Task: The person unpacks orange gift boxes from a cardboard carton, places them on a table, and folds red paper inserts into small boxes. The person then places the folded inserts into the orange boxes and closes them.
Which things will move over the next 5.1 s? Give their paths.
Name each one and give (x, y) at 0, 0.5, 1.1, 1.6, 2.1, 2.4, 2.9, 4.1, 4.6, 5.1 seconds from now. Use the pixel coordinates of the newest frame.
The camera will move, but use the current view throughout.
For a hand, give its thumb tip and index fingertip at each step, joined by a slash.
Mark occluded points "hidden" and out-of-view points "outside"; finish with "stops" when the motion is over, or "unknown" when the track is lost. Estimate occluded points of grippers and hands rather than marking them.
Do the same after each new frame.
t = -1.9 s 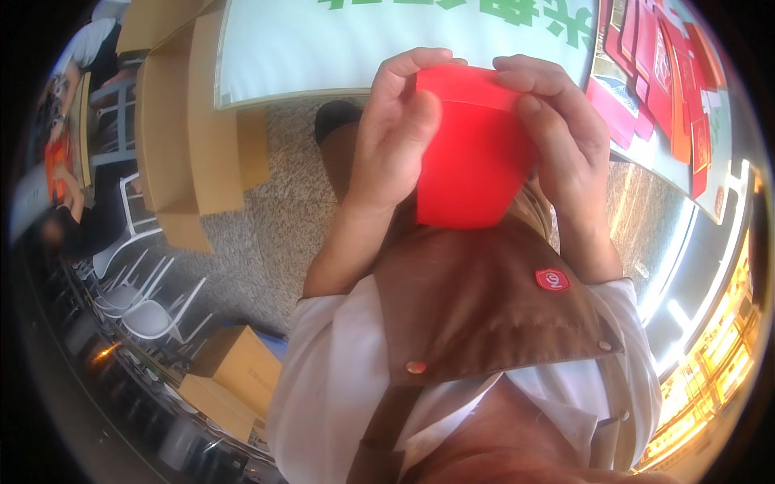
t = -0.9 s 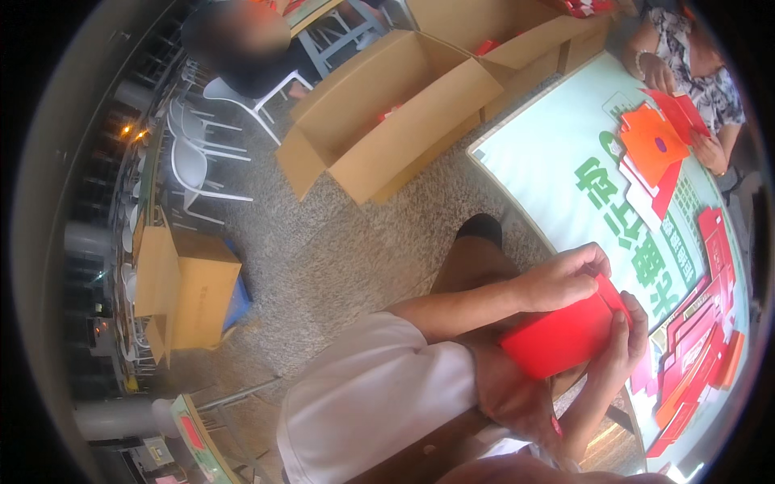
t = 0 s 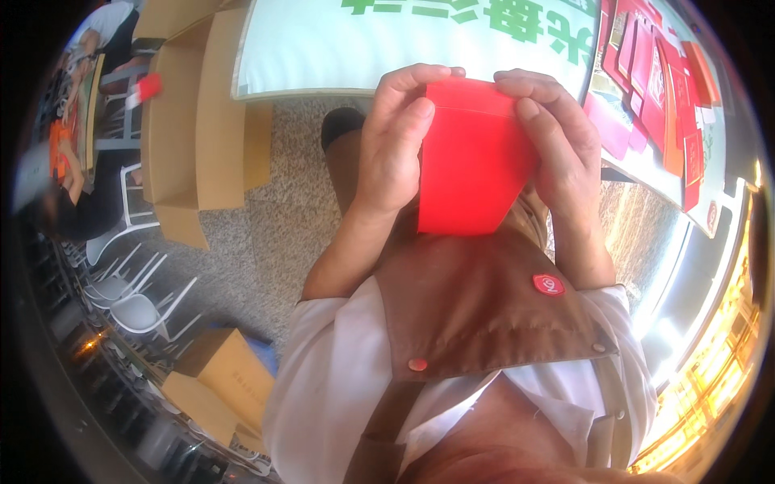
red folded paper box: (472, 155) (472, 159) (460, 168) (465, 172) (472, 172) (474, 178) (474, 175) (472, 181) (469, 178) (461, 174)
left hand: (424, 101)/(442, 76) (421, 102)/(444, 86) (434, 108)/(452, 99) (457, 107)/(461, 88) (452, 110)/(454, 90) (456, 115)/(456, 96) (455, 111)/(459, 102) (458, 102)/(468, 96) (445, 98)/(457, 95) (447, 109)/(443, 85)
right hand: (530, 107)/(502, 90) (524, 110)/(501, 96) (510, 107)/(499, 99) (506, 100)/(495, 94) (532, 106)/(520, 90) (543, 109)/(522, 94) (535, 121)/(519, 105) (520, 98)/(495, 96) (508, 114)/(499, 85) (509, 104)/(493, 93)

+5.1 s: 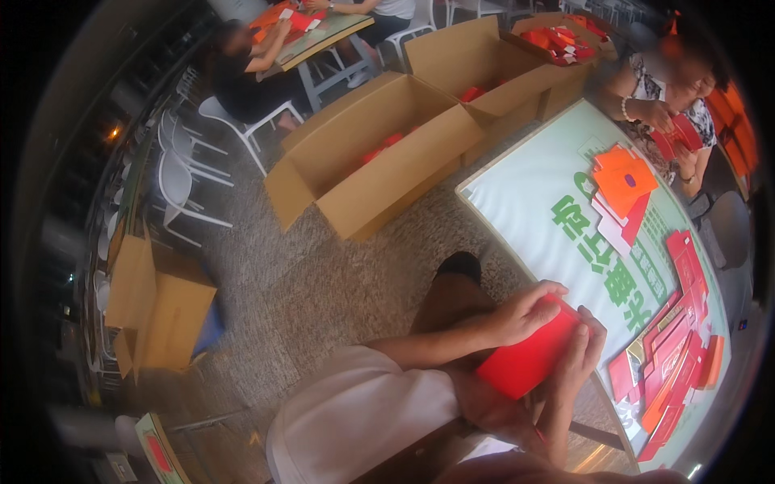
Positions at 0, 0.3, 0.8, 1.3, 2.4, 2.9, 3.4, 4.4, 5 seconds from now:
red folded paper box: (532, 348) (533, 302) (537, 309) (536, 341) (549, 334) (359, 136) hidden hidden hidden
left hand: (557, 307)/(563, 294) (527, 234)/(538, 237) (512, 255)/(525, 232) (525, 296)/(539, 280) (525, 344)/(537, 312) (397, 179)/(393, 187) (412, 215)/(418, 202) (449, 225)/(451, 203) (453, 232)/(455, 214)
right hand: (587, 326)/(580, 316) (591, 323)/(609, 288) (574, 330)/(600, 298) (589, 344)/(584, 331) (595, 324)/(608, 309) (574, 302)/(592, 283) (575, 296)/(576, 289) (574, 295)/(569, 290) (574, 296)/(569, 292)

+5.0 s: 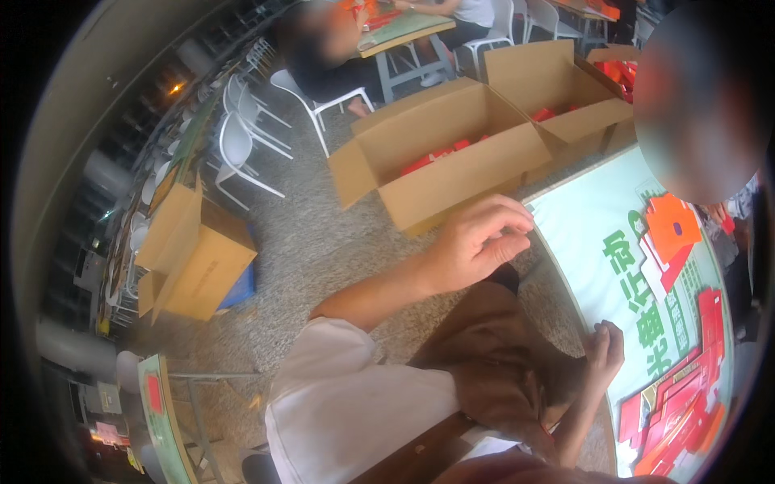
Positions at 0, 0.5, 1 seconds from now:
left hand: (524, 242)/(528, 226) (534, 262)/(548, 230) (556, 262)/(574, 237)
right hand: (607, 328)/(603, 324) (608, 340)/(607, 334) (602, 312)/(598, 307)

